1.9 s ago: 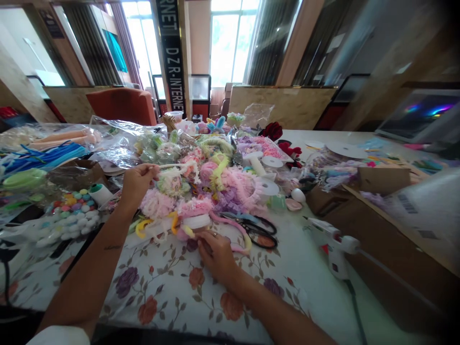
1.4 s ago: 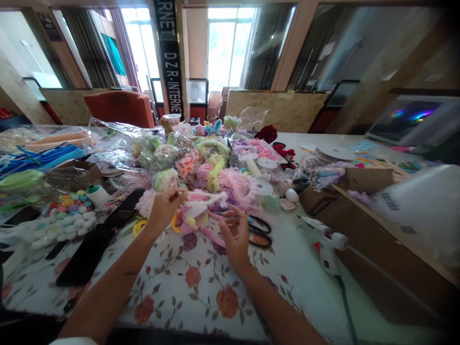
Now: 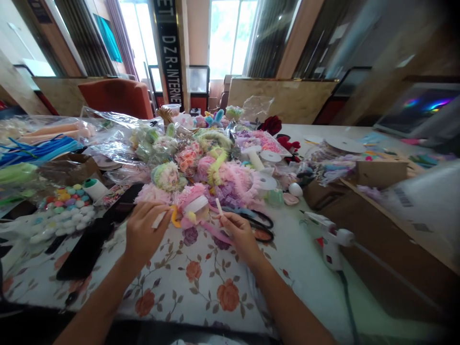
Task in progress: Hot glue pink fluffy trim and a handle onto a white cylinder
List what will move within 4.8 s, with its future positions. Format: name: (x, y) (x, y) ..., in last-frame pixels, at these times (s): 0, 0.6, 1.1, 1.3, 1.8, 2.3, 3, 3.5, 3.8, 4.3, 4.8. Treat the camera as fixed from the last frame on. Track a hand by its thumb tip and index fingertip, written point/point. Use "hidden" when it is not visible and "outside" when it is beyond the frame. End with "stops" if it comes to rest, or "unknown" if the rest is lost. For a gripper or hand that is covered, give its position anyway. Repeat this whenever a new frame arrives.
white pipe cleaner: (218, 207) (221, 222) (212, 228) (212, 229) (209, 228) (209, 227) (209, 227) (209, 227) (209, 226) (210, 227) (212, 229)
left hand: (171, 211)/(173, 209) (218, 228)/(218, 233) (214, 232)/(212, 234) (214, 233)/(211, 235) (213, 230)/(210, 232) (213, 229)/(211, 232) (213, 224)/(208, 231) (213, 225)/(209, 230) (211, 221)/(209, 229) (214, 225)/(209, 231) (216, 229)/(211, 232)
right hand: (222, 216)/(217, 220) (231, 214)/(223, 214) (219, 223)/(212, 224) (218, 224)/(212, 226) (211, 235)/(208, 223) (209, 236)/(208, 225) (213, 228)/(210, 228) (214, 228)/(209, 230) (216, 228)/(209, 226) (216, 233)/(207, 226) (217, 232)/(213, 235)

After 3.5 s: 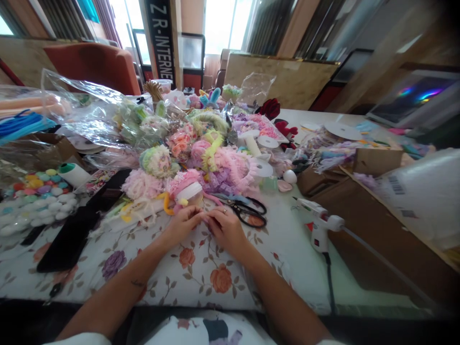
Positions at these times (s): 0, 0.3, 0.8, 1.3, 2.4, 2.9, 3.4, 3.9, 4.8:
white pipe cleaner: (203, 215) (204, 214) (204, 214) (206, 217) (219, 237) (207, 215) (206, 217) (205, 214) (213, 201)
white hot glue gun: (319, 222) (319, 222) (319, 222) (319, 222) (319, 222) (319, 222) (319, 222) (319, 222) (329, 227)
right hand: (209, 215)/(203, 217) (211, 216)/(203, 214) (211, 220)/(202, 214) (211, 219)/(207, 222) (207, 221)/(211, 225) (206, 217)/(207, 220) (208, 215)/(203, 217) (213, 215)/(205, 212) (324, 238)/(338, 240)

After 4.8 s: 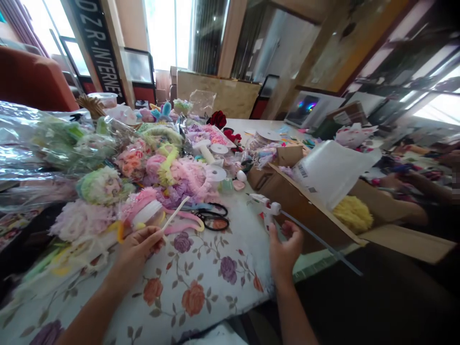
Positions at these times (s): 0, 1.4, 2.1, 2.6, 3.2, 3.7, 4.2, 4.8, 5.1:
white pipe cleaner: (173, 217) (173, 214) (173, 215) (173, 215) (172, 214) (172, 215) (175, 217) (167, 233) (167, 235)
white hot glue gun: (271, 213) (198, 246) (198, 247) (198, 246) (198, 245) (268, 216) (266, 211) (261, 213) (261, 213)
right hand: (270, 223)/(279, 221) (188, 260)/(191, 272) (188, 257)/(193, 272) (189, 257)/(193, 272) (187, 258)/(189, 265) (256, 218)/(256, 222) (262, 225)/(267, 234) (164, 246)/(166, 229) (169, 245)/(167, 233)

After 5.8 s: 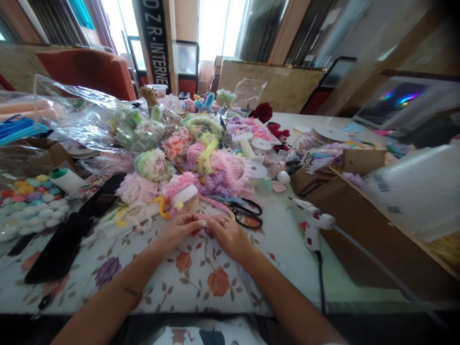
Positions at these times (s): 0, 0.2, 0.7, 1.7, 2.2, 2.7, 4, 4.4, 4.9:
white pipe cleaner: (203, 223) (204, 223) (204, 224) (199, 214) (203, 203) (214, 213) (208, 204) (209, 205) (205, 206)
left hand: (205, 221)/(199, 229) (205, 222)/(200, 229) (205, 222)/(203, 227) (185, 208)/(186, 212) (194, 208)/(191, 214) (205, 220)/(200, 225) (203, 220)/(200, 227) (203, 221)/(203, 224) (203, 220)/(199, 227)
right hand: (210, 224)/(204, 223) (210, 223)/(203, 223) (206, 221)/(207, 230) (204, 226)/(211, 238) (226, 207)/(221, 202) (208, 221)/(206, 228) (204, 222)/(204, 230) (204, 222)/(205, 225) (204, 222)/(204, 226)

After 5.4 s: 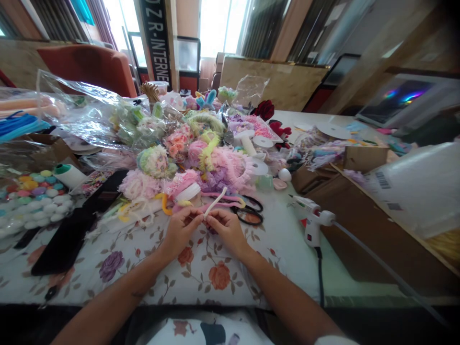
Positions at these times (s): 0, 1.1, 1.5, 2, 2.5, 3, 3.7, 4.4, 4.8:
white pipe cleaner: (215, 202) (218, 207) (216, 202) (212, 202) (203, 194) (200, 192) (205, 198) (206, 200) (196, 211)
black-handled scissors: (246, 208) (246, 208) (246, 208) (246, 208) (257, 217) (241, 232) (229, 240) (230, 243) (245, 245)
left hand: (204, 215)/(204, 217) (204, 215)/(203, 220) (205, 216)/(207, 214) (200, 210)/(200, 214) (195, 206)/(194, 208) (194, 204)/(192, 206) (196, 207)/(192, 209) (197, 210)/(195, 214) (197, 208)/(195, 212)
right hand: (205, 216)/(205, 220) (202, 219)/(205, 226) (203, 218)/(205, 227) (248, 207)/(246, 204) (267, 223)/(269, 222) (232, 239)/(240, 234) (216, 245)/(232, 242) (216, 245)/(236, 249) (235, 250)/(249, 250)

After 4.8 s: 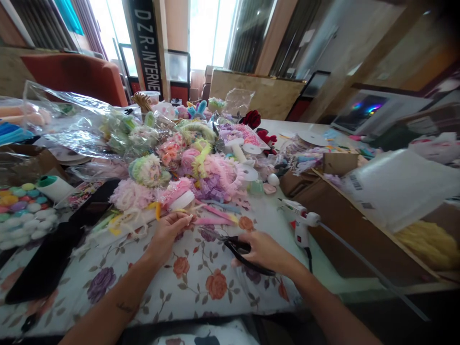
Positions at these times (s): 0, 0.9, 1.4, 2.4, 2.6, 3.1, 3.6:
white pipe cleaner: (191, 218) (197, 223) (198, 225) (201, 226) (201, 227) (198, 223) hidden
black-handled scissors: (240, 250) (255, 227) stops
left hand: (193, 216)/(190, 220) (201, 225)/(200, 228) (201, 226)/(198, 232) (199, 227)/(201, 226) (199, 228)/(202, 226) (196, 223)/(193, 227) (195, 229)/(198, 232)
right hand: (231, 257)/(244, 255) (201, 227)/(197, 224) (203, 227)/(200, 232) (201, 226)/(204, 233) (201, 228)/(202, 235) (201, 221)/(200, 228) (203, 208)/(195, 205)

